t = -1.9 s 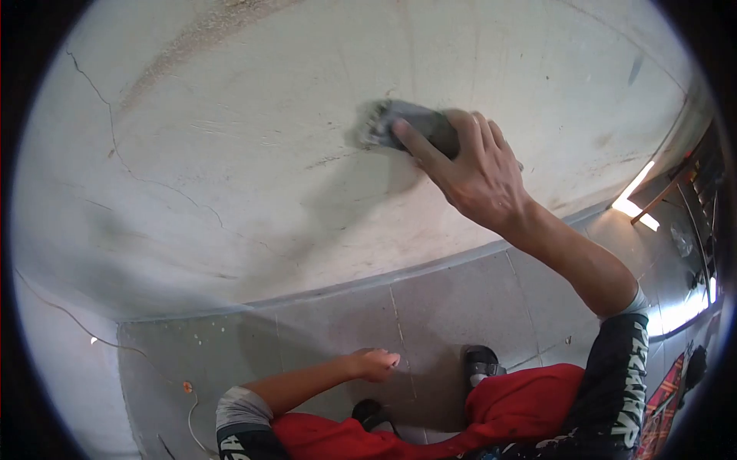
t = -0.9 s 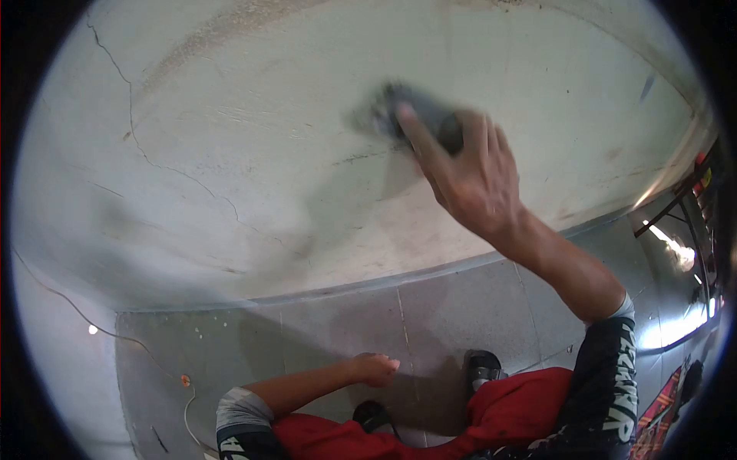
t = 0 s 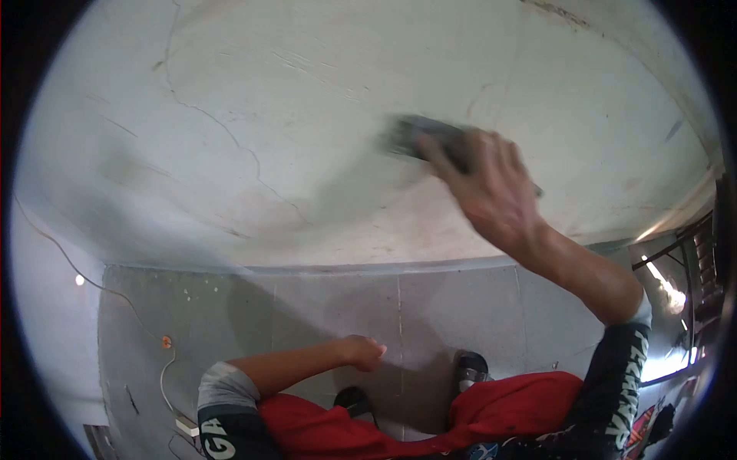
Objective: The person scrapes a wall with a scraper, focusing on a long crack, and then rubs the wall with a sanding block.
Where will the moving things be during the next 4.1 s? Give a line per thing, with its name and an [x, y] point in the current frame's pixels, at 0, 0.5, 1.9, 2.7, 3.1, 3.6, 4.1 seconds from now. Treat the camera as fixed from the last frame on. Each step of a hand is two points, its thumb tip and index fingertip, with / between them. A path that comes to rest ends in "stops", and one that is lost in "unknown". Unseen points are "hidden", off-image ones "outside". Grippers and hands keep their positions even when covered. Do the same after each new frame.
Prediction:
grey metal scraper: [442, 139] [432, 131] [417, 162] [403, 260] [411, 260] [409, 239] [361, 139]
left hand: [376, 356]/[376, 352] [374, 356]/[373, 353] [378, 352]/[382, 342] [374, 361]/[376, 354] [371, 356]/[372, 353] [389, 355]/[391, 349] [394, 387]/[403, 382]
right hand: [455, 164]/[420, 132] [445, 156]/[409, 127] [432, 187]/[395, 154] [412, 287]/[391, 255] [419, 287]/[400, 257] [422, 268]/[395, 237] [386, 165]/[334, 136]

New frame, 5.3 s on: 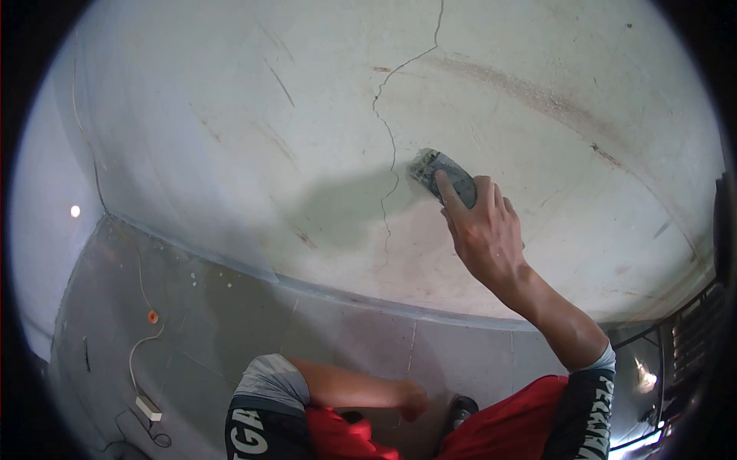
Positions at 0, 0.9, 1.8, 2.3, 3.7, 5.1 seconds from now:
grey metal scraper: [453, 181] [564, 168] outside outside [438, 76] outside
left hand: [404, 413]/[404, 410] [409, 406]/[406, 404] [436, 425]/[435, 423] [423, 424]/[420, 420] [415, 425]/[414, 421] [410, 424]/[413, 422]
right hand: [456, 209]/[443, 171] [555, 196]/[554, 158] [458, 29]/outside [448, 29]/outside [429, 115]/[423, 68] outside

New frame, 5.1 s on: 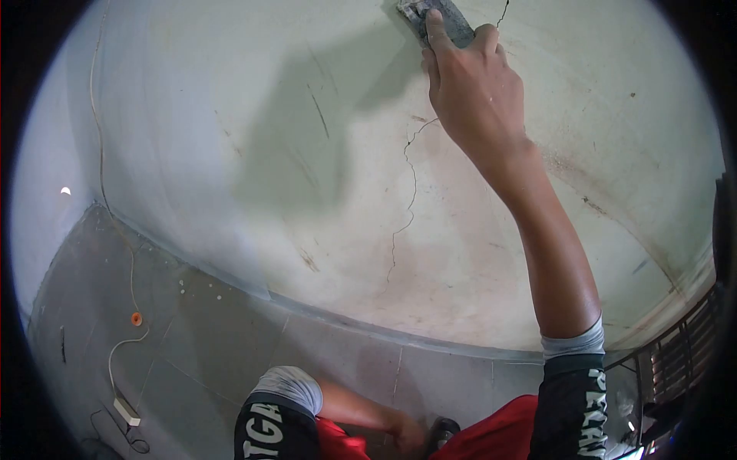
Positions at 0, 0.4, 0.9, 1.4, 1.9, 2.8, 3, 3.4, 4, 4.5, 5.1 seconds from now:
grey metal scraper: [449, 23] [452, 34] [453, 52] [426, 91] [437, 70] outside [415, 19] [399, 11] [431, 33] [541, 17] [504, 155]
right hand: [430, 47]/[433, 7] [448, 75]/[446, 31] [440, 86]/[444, 45] [431, 131]/[419, 79] [454, 108]/[425, 63] outside [419, 57]/[410, 13] [407, 48]/[393, 4] [437, 73]/[424, 18] [529, 47]/[537, 18] [490, 187]/[499, 143]

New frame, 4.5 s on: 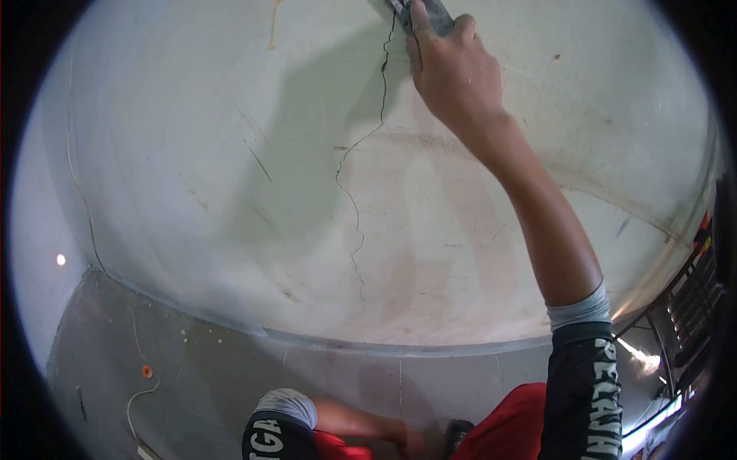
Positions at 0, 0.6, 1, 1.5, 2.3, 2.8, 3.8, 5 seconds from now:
grey metal scraper: [431, 15] [428, 159] [438, 203] [437, 208] [502, 172] [521, 80] [380, 234] [359, 284]
left hand: [406, 451]/[405, 448] [400, 448]/[402, 447] [394, 454]/[392, 451] [407, 404]/[405, 399] [400, 411]/[394, 407] [404, 418]/[400, 412] outside/[425, 459] [485, 434]/outside
right hand: [425, 49]/[429, 17] [423, 192]/[419, 150] [433, 231]/[430, 193] [430, 234]/[431, 195] [494, 202]/[499, 161] [512, 107]/[515, 70] [383, 259]/[367, 227] [373, 302]/[351, 284]

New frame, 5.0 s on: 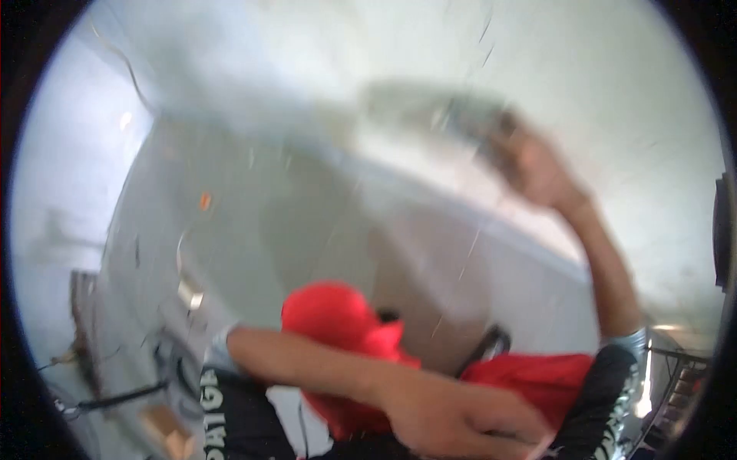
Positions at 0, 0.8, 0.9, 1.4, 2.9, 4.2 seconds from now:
left hand: outside [473, 353]/[474, 329] [476, 343]/[467, 321] [477, 340]/[476, 317] [470, 347]/[460, 328] [466, 336]/[457, 319]

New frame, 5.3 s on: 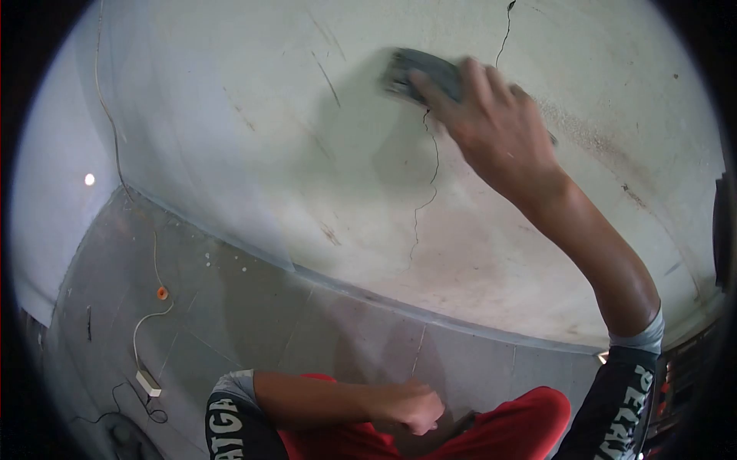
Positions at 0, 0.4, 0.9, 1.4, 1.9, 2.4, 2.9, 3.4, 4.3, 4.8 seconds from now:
grey metal scraper: [435, 78] [426, 70] [422, 67] [414, 71] [431, 76] [440, 76] [443, 78] [426, 68] [461, 95] [454, 87]
left hand: [429, 424]/[422, 412] [432, 430]/[426, 417] [433, 432]/[426, 417] [437, 439]/[429, 424] [433, 433]/[428, 417] [430, 440]/[433, 421] [433, 431]/[435, 420] [427, 425]/[428, 409] [433, 427]/[430, 407] [429, 419]/[421, 406]
right hand: [460, 112]/[427, 74] [458, 104]/[423, 66] [449, 91]/[412, 56] [452, 94]/[409, 64] [461, 103]/[414, 71] [469, 100]/[424, 67] [475, 105]/[428, 73] [462, 94]/[412, 62] [487, 117]/[452, 86] [482, 115]/[441, 77]

